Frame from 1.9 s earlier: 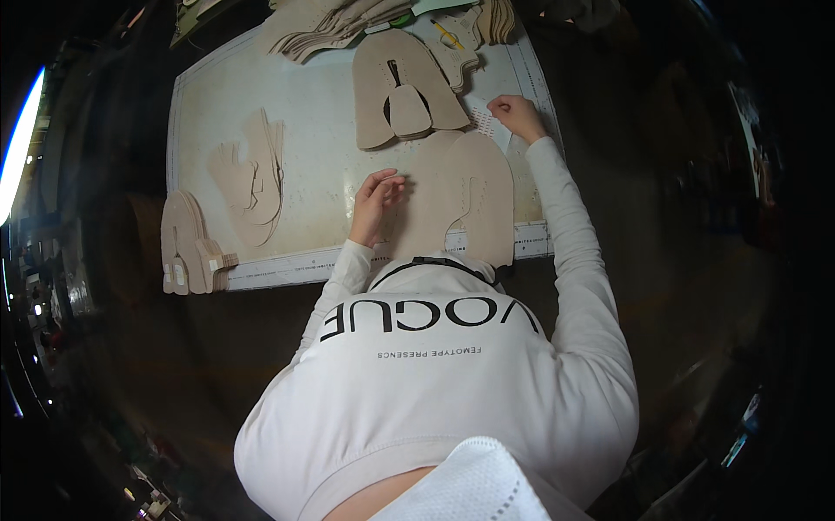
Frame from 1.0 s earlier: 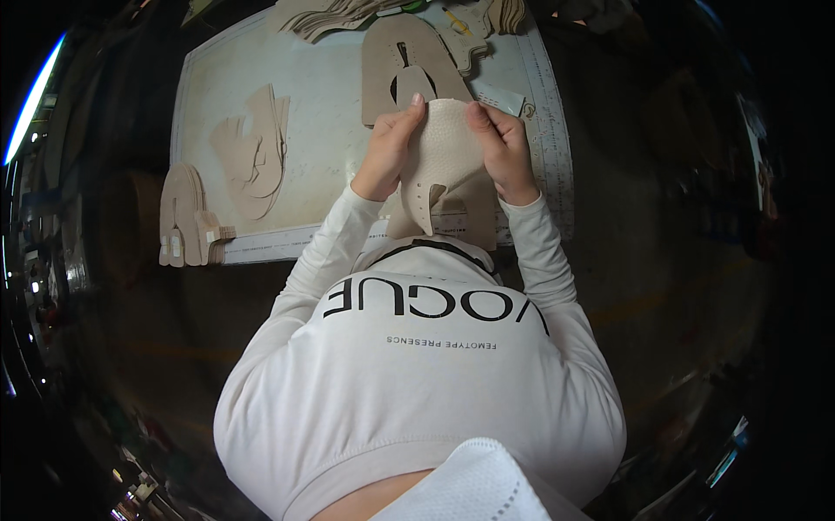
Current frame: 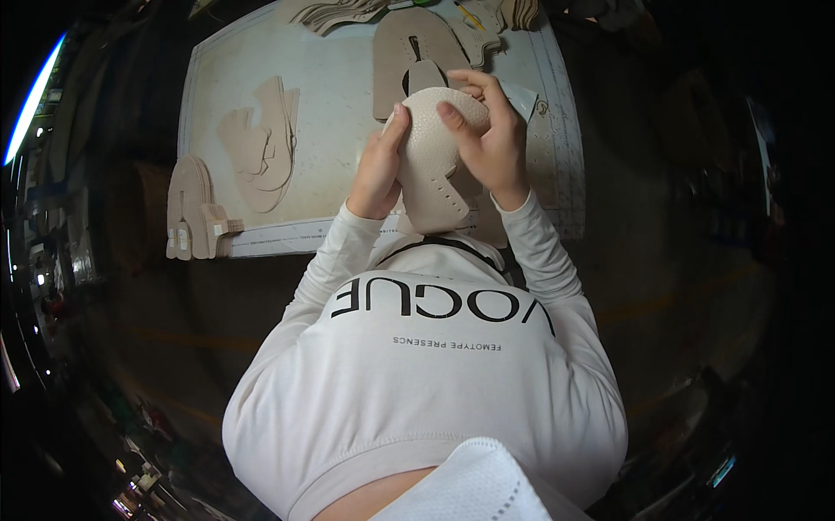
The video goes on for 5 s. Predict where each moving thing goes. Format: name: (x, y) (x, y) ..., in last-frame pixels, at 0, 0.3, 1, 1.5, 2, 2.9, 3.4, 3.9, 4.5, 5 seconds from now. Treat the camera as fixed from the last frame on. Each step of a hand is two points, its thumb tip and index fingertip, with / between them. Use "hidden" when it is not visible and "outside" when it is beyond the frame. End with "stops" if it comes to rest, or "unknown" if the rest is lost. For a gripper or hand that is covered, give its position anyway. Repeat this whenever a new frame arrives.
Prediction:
beige leather shoe upper: (437, 143) (430, 146) (440, 174) (437, 181) (438, 180) (436, 140) (416, 124) (408, 139) (413, 126) (446, 124)
left hand: (402, 105)/(434, 112) (387, 113)/(424, 118) (388, 117)/(428, 140) (387, 124)/(422, 156) (388, 123)/(427, 144) (421, 78)/(408, 97) (375, 48)/(362, 69) (344, 43)/(340, 52) (359, 55)/(357, 79) (412, 88)/(439, 110)
right hand: (436, 114)/(446, 93) (492, 56)/(509, 23) (468, 119)/(457, 152) (468, 125)/(455, 158) (464, 123)/(448, 145) (413, 114)/(429, 116) (412, 157)/(426, 133) (435, 211)/(451, 214) (500, 223)/(482, 224) (464, 84)/(462, 104)

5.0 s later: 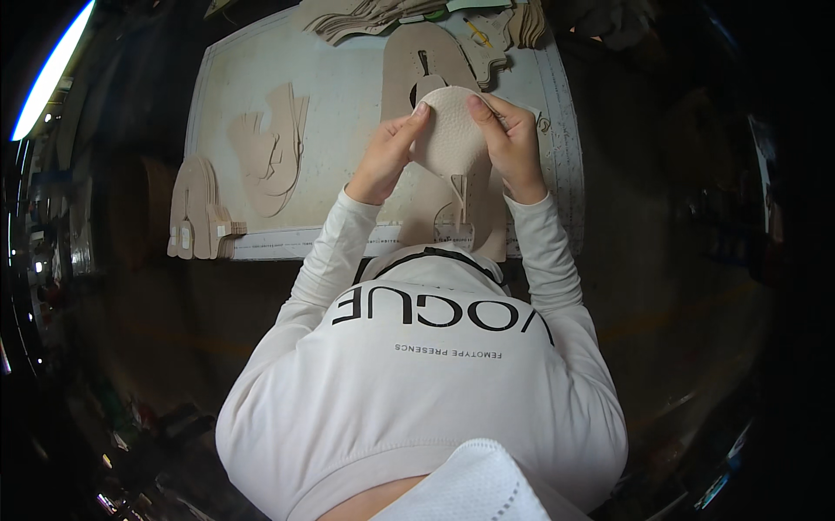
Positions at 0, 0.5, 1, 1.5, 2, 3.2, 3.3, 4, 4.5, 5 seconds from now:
beige leather shoe upper: (451, 137) (453, 159) (457, 157) (452, 147) (456, 131) (485, 106) (502, 89) (449, 131) (458, 185) (458, 193)
left hand: (420, 101)/(445, 123) (412, 114)/(440, 142) (415, 112)/(437, 145) (459, 116)/(471, 110) (469, 135)/(466, 139) (443, 235)/(451, 231) (423, 199)/(430, 187) (402, 109)/(441, 104) (426, 148)/(448, 163) (438, 168)/(453, 177)
right hand: (471, 99)/(467, 118) (490, 109)/(493, 153) (500, 109)/(502, 156) (473, 107)/(485, 125) (470, 75)/(477, 80) (524, 13)/(529, 22) (517, 21)/(517, 28) (516, 95)/(504, 89) (496, 151)/(507, 181) (492, 169)/(492, 192)

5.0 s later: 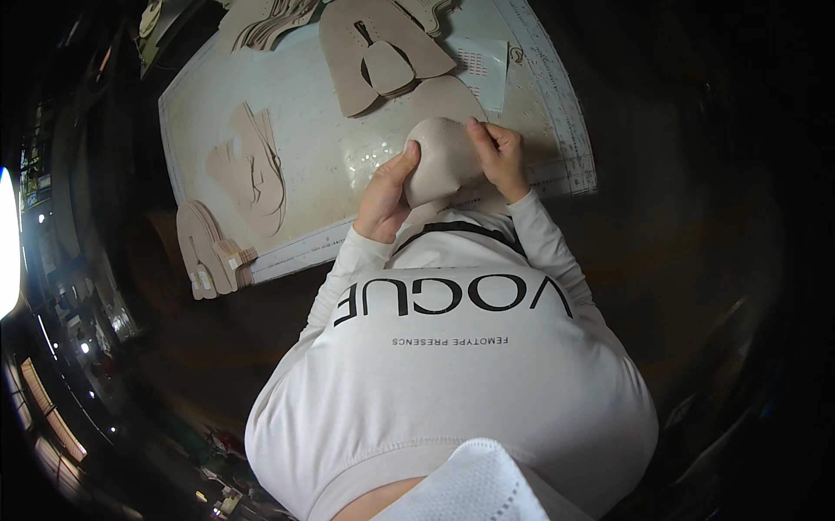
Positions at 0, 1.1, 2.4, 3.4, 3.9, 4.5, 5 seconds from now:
beige leather shoe upper: (441, 159) (428, 152) (425, 146) (409, 139) (411, 138) (414, 180) (345, 119)
beige leather shoe upper: (446, 102) (446, 102) (446, 102) (446, 102) (446, 102) (446, 102) (490, 70)
left hand: (409, 142)/(431, 143) (394, 137)/(416, 134) (393, 131)/(419, 128) (381, 125)/(405, 115) (386, 128)/(408, 120) (422, 176)/(412, 154) (320, 69)/(316, 57)
right hand: (470, 122)/(479, 146) (474, 66)/(486, 42) (483, 58)/(484, 47) (435, 114)/(434, 112) (424, 125)/(428, 107) (460, 88)/(463, 76) (533, 65)/(531, 49)

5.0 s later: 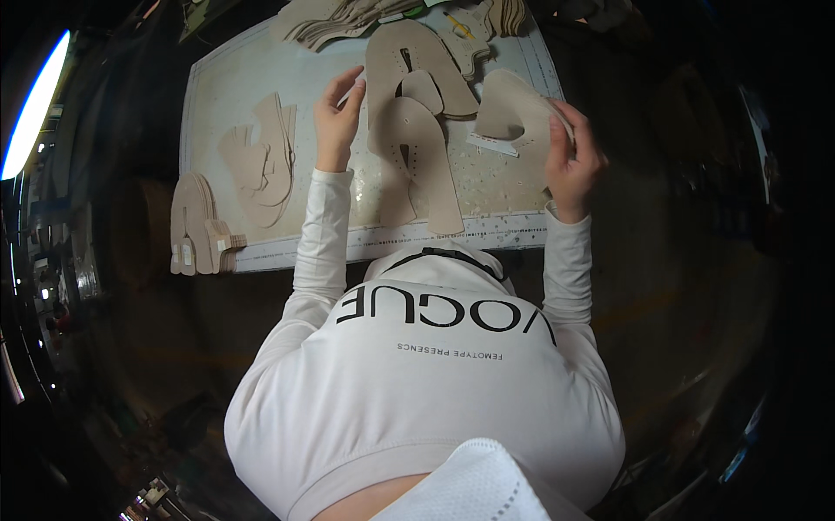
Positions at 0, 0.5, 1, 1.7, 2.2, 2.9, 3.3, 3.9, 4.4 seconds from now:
beige leather shoe upper: (519, 117) (471, 153) (461, 168) (458, 180) (456, 125) (421, 151) (422, 182) (422, 184) (442, 152)
left hand: (368, 80)/(366, 69) (430, 100)/(456, 121) (424, 124)/(448, 144) (421, 132)/(451, 156) (400, 133)/(432, 129) (369, 126)/(400, 127) (368, 123)/(407, 141) (373, 126)/(406, 147) (432, 112)/(425, 120)
right hand: (553, 121)/(554, 108) (504, 114)/(497, 106) (495, 117)/(476, 147) (500, 128)/(473, 162) (409, 196)/(412, 126) (457, 125)/(445, 124) (452, 138)/(431, 155) (461, 142)/(447, 172) (442, 141)/(442, 132)

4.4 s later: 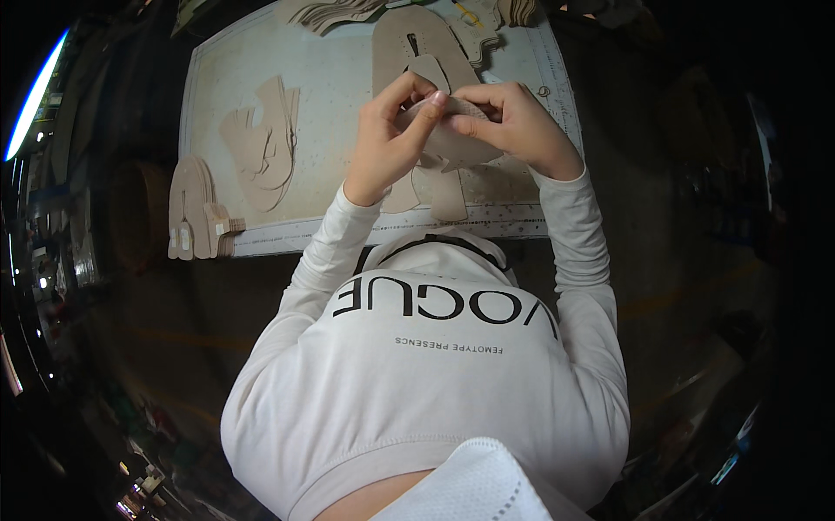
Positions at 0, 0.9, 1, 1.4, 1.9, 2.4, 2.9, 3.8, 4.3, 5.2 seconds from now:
beige leather shoe upper: (431, 182) (431, 182) (431, 182) (431, 182) (431, 182) (431, 182) (431, 182) (431, 182) (431, 182) (361, 110)
beige leather shoe upper: (450, 135) (425, 130) (423, 129) (414, 138) (416, 130) (432, 129) (452, 100) (468, 81) (476, 75) (462, 157)
left hand: (441, 94)/(434, 103) (373, 40)/(367, 54) (367, 35)/(363, 51) (347, 38)/(348, 52) (370, 54)/(365, 66) (438, 109)/(435, 102) (460, 123)/(454, 125) (453, 183)/(460, 181) (437, 221)/(446, 218) (325, 106)/(338, 111)
right hand: (451, 125)/(449, 116) (421, 159)/(428, 149) (430, 177)/(444, 177) (452, 235)/(484, 238) (523, 257)/(515, 266) (441, 96)/(439, 87) (461, 47)/(468, 61) outside outside (469, 114)/(455, 103)

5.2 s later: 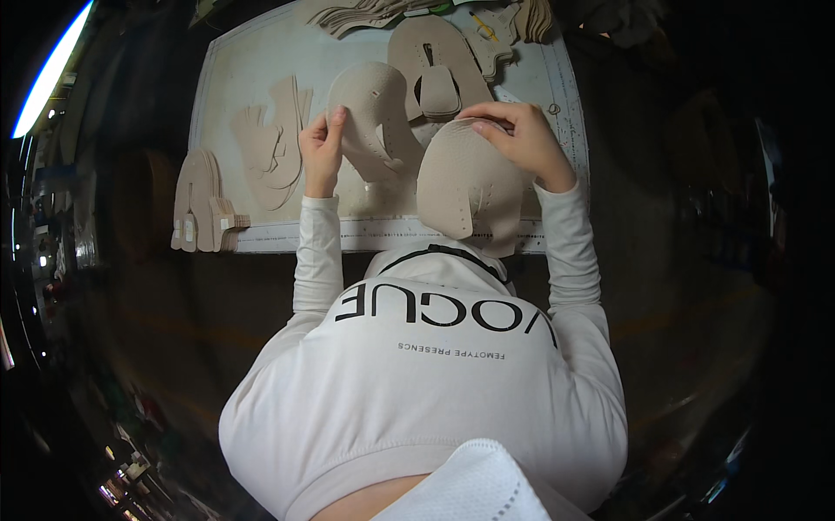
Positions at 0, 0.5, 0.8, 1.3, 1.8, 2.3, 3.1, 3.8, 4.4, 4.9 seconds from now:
beige leather shoe upper: (373, 117) (406, 129) (452, 150) (452, 153) (491, 157) (496, 158) (496, 158) (496, 158) (511, 168) (490, 161)
beige leather shoe upper: (470, 172) (497, 204) (497, 204) (497, 204) hidden hidden hidden hidden hidden hidden
small perforated beige leather piece: (491, 51) (491, 51) (491, 51) (491, 51) (491, 51) (491, 51) (505, 67) (501, 171) (487, 141) (487, 137)
beige leather shoe tongue: (438, 90) (438, 90) (438, 90) (438, 90) (438, 90) (455, 90) (445, 85) (482, 157) hidden hidden
tiny red sticker: (374, 94) (412, 111) hidden hidden hidden hidden hidden hidden hidden hidden
left hand: (338, 111)/(351, 116) (352, 125)/(374, 118) (431, 154)/(411, 137) (419, 169)/(404, 147) (433, 94)/(427, 76) (430, 89)/(427, 69) (430, 84)/(430, 72) (472, 137)/(470, 138) (485, 153)/(470, 126) (487, 152)/(468, 144)
right hand: (479, 128)/(466, 117) (454, 148)/(444, 116) (485, 149)/(489, 126) (486, 160)/(493, 148) (535, 187)/(541, 177) (498, 73)/(504, 75) (514, 44)/(524, 42) (526, 144)/(522, 143) (527, 176)/(541, 165) (511, 160)/(498, 161)

